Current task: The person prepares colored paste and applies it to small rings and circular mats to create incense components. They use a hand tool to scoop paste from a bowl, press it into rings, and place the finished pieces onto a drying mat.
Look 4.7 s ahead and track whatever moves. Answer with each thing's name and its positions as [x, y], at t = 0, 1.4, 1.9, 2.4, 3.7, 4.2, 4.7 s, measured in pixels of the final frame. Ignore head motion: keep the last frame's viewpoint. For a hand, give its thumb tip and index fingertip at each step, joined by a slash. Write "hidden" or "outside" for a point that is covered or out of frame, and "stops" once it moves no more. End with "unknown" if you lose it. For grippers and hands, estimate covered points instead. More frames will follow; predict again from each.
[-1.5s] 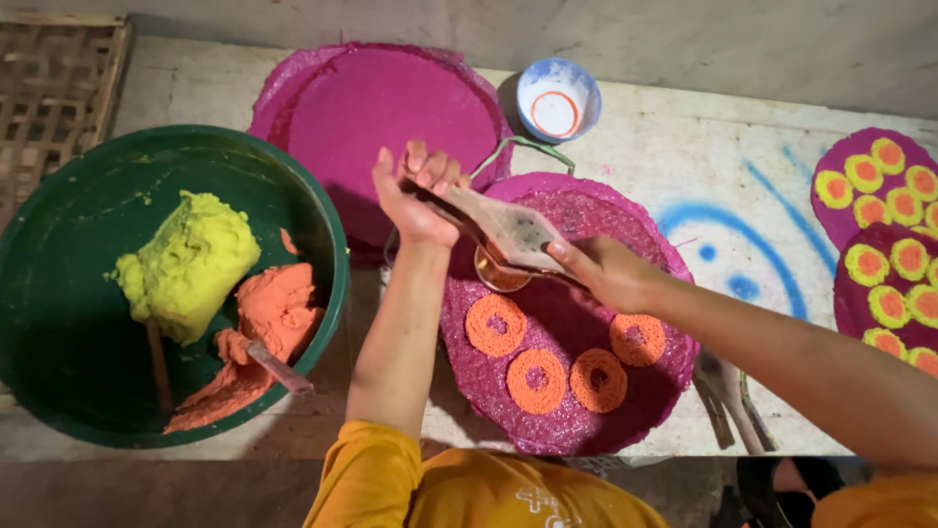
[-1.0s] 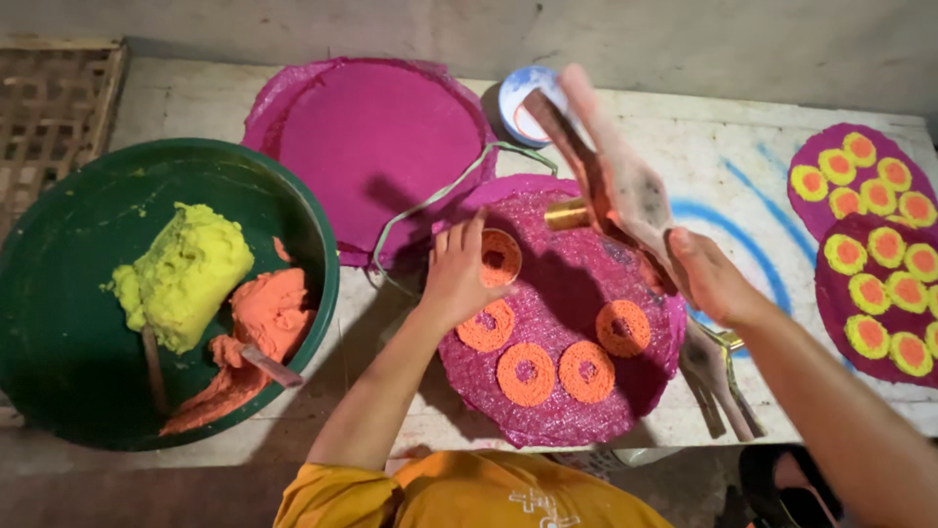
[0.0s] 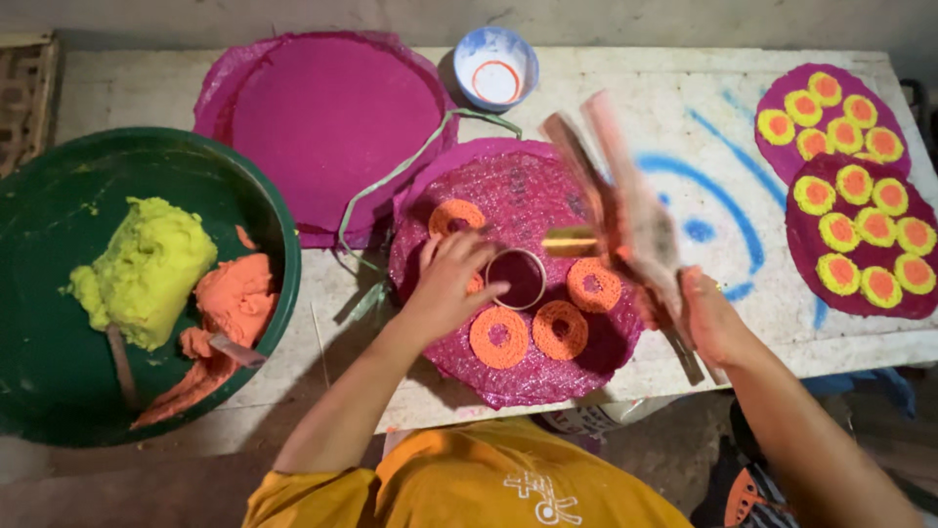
wooden hand press with brass nozzle: [633, 238] [534, 262] [665, 231] [753, 289] [113, 490] outside outside
white ring mold: [514, 279] [518, 283] [523, 279] [567, 226] hidden [265, 333] [265, 333]
long wooden spatula: [234, 349] [234, 349] [234, 349] [234, 349] [234, 349] [203, 311] [66, 282]
left hand: [506, 283]/[498, 255] [405, 193]/[437, 212] [538, 304]/[504, 232] [572, 262]/[559, 178] outside/[63, 453] outside outside
right hand: [692, 270]/[627, 269] [577, 262]/[595, 300] [725, 263]/[679, 296] [785, 356]/[722, 364] [237, 479]/[239, 432] [178, 330]/[171, 293] [75, 349]/outside

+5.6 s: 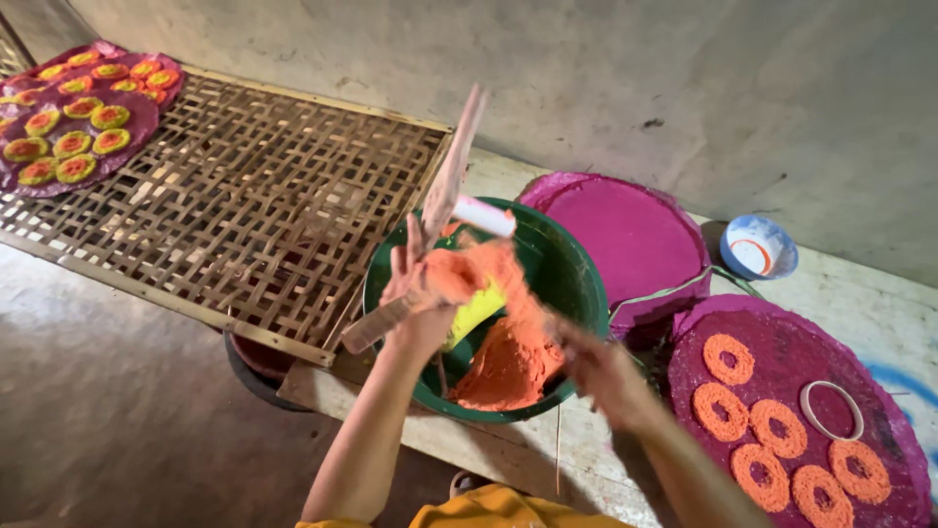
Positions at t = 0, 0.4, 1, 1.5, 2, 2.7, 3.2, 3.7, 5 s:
wooden hand press with brass nozzle: [447, 246] [452, 246] [491, 278] [448, 301] [421, 290] [453, 301] [459, 303] [393, 274] [645, 380]
long wooden spatula: [539, 315] [522, 333] [564, 300] [579, 332] [577, 320] [564, 316] [559, 325] [564, 312] [501, 372]
left hand: [461, 289]/[449, 248] [465, 279]/[453, 248] [487, 333]/[494, 275] [461, 341]/[458, 302] [413, 295]/[433, 285] [429, 300]/[449, 285] [470, 337]/[458, 288] [422, 290]/[405, 263] [601, 455]/[625, 424]
right hand: [552, 359]/[544, 323] [553, 359]/[542, 327] [574, 312]/[553, 309] [599, 357]/[568, 329] [594, 349]/[566, 322] [585, 339]/[547, 313] [592, 339]/[578, 323] [577, 339]/[556, 308] [629, 380]/[616, 342]

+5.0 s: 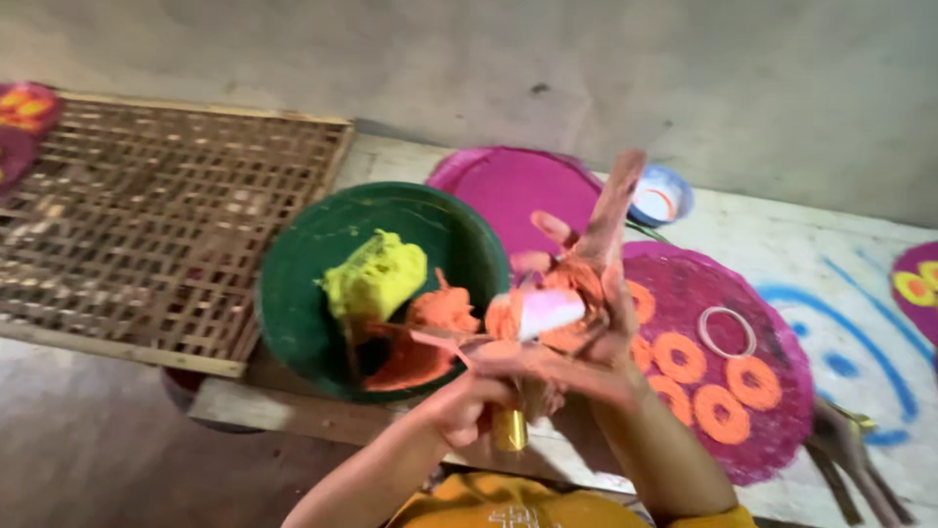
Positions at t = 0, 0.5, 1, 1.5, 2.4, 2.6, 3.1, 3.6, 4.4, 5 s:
wooden hand press with brass nozzle: [542, 323] [803, 473] [794, 393] outside [934, 389] [902, 396] [798, 387] [756, 350] [741, 347] [757, 370]
white ring mold: [727, 331] [727, 331] [727, 331] [727, 331] [692, 399] [688, 393] [680, 384] stops
round magenta mesh tray with green handle: [696, 359] [696, 359] [696, 359] [667, 367] [659, 370] stops
left hand: [506, 399]/[528, 367] [832, 513]/[829, 493] [745, 395]/[700, 345] [584, 331]/[579, 301] [679, 376]/[675, 371] [676, 371]/[671, 361] [697, 299]/[743, 269] [645, 290]/[660, 277] [627, 280]/[649, 282] [652, 298]/[682, 302]
right hand: [529, 326]/[514, 292] [881, 511]/[894, 477] [861, 499]/[810, 420] outside/[912, 396] [920, 468]/[874, 404] [899, 468]/[867, 415] [877, 417]/[795, 454] [822, 362]/[789, 394] [794, 359]/[770, 387] [827, 392]/[812, 436]

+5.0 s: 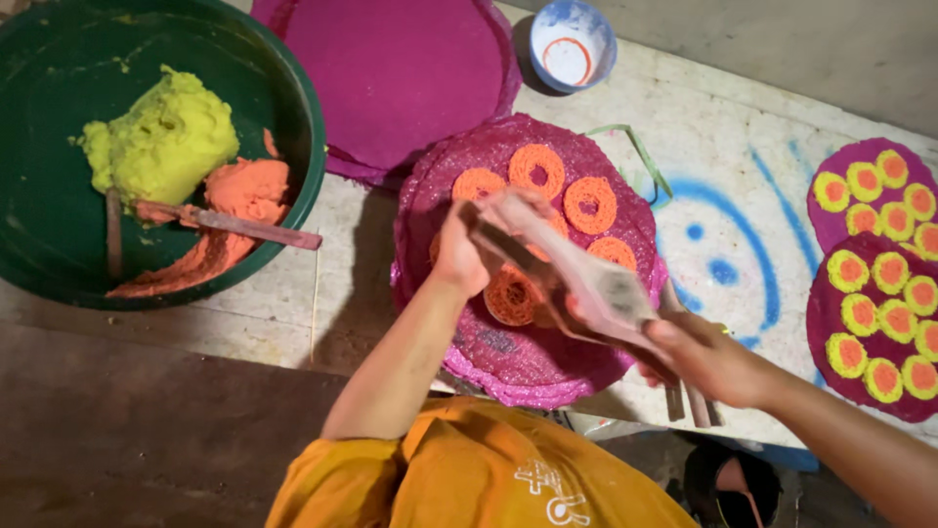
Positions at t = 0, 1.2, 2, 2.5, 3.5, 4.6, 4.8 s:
wooden hand press with brass nozzle: [589, 290] [739, 348] [649, 307] [638, 290] [849, 343] [539, 501] outside
white ring mold: [511, 296] [615, 317] [613, 320] [613, 320] [589, 348] hidden hidden
left hand: [478, 195]/[521, 200] [640, 326]/[623, 253] [532, 205]/[554, 228] [531, 183]/[549, 204] [584, 396]/[578, 300] [544, 476]/[574, 433] outside/[415, 514]
right hand: [657, 319]/[637, 355] [817, 410]/[724, 393] [702, 324]/[695, 366] [683, 317]/[668, 336] [920, 408]/[800, 363] outside/[640, 452] outside/[463, 498]

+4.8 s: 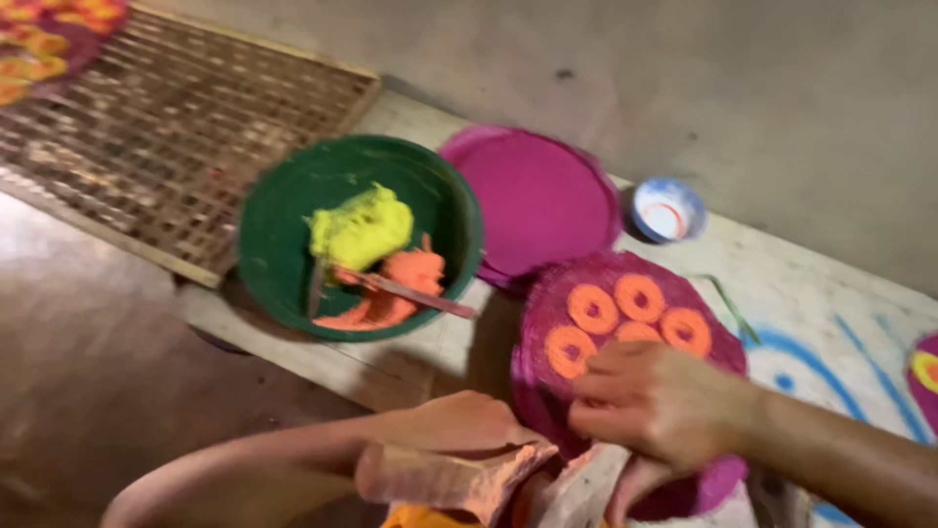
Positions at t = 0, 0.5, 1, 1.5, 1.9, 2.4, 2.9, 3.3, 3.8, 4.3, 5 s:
wooden hand press with brass nozzle: [542, 484] [292, 323] [256, 222] [252, 211] [252, 216] [233, 192] [318, 221] [265, 197] [290, 173] [320, 215] [308, 229]
long wooden spatula: [406, 292] [406, 292] [399, 272] [457, 240] [437, 290] [470, 266] [440, 217] [400, 225] [390, 233] [426, 229] [410, 248]
left hand: [519, 494]/[547, 476] [225, 337]/[252, 322] [281, 261]/[275, 240] [283, 226]/[265, 219] [282, 225]/[266, 226] [266, 202]/[238, 181] [333, 254]/[326, 203] [296, 230]/[272, 188] [308, 209]/[289, 174] [324, 248]/[316, 204] [311, 249]/[308, 225]
right hand: [615, 512]/[605, 432] [401, 348]/[416, 323] [384, 260]/[379, 241] [420, 251]/[422, 247] [421, 294]/[413, 291] [433, 263]/[424, 257] [394, 224]/[377, 214] [376, 227]/[370, 199] [373, 247]/[366, 218] [347, 236]/[347, 223] [316, 258]/[308, 231]

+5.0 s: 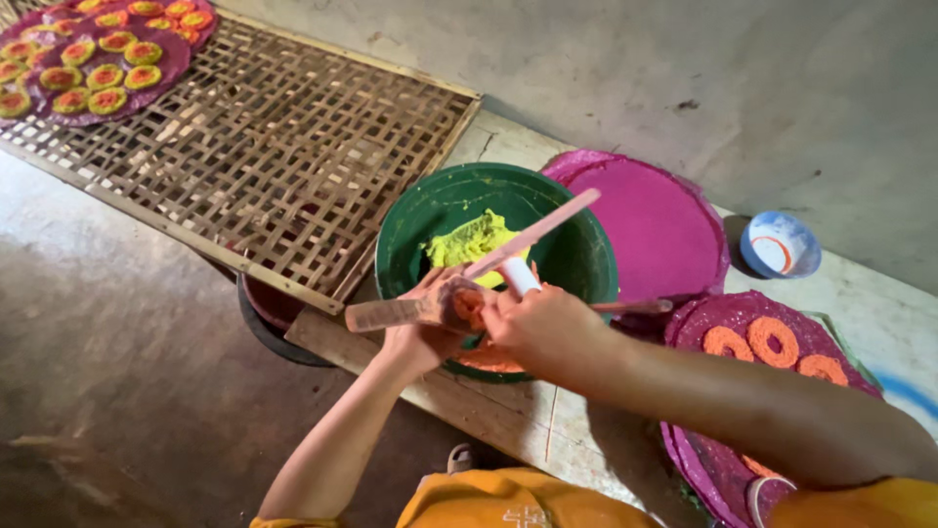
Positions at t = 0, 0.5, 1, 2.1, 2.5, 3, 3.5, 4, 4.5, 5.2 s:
wooden hand press with brass nozzle: [469, 286] [431, 230] [510, 259] outside outside [856, 471] [835, 432] [763, 405] stops
long wooden spatula: [572, 308] [505, 305] [531, 333] stops
round magenta mesh tray with green handle: [774, 411] [774, 411] [774, 411] [774, 411] [731, 435] [723, 422] stops
left hand: [473, 308]/[469, 281] [439, 252]/[425, 219] [502, 322]/[512, 294] outside/[842, 481] [666, 467]/[650, 418] [716, 327]/[731, 309] [729, 361]/[759, 333] [642, 322]/[670, 316] [650, 320]/[673, 320] [649, 313]/[681, 315]
right hand: [510, 328]/[499, 298] [516, 316]/[504, 294] [591, 304]/[608, 233] outside outside outside/[852, 509] [922, 466]/[858, 501] [829, 424]/[797, 460] [820, 428]/[813, 458] [817, 424]/[803, 471]

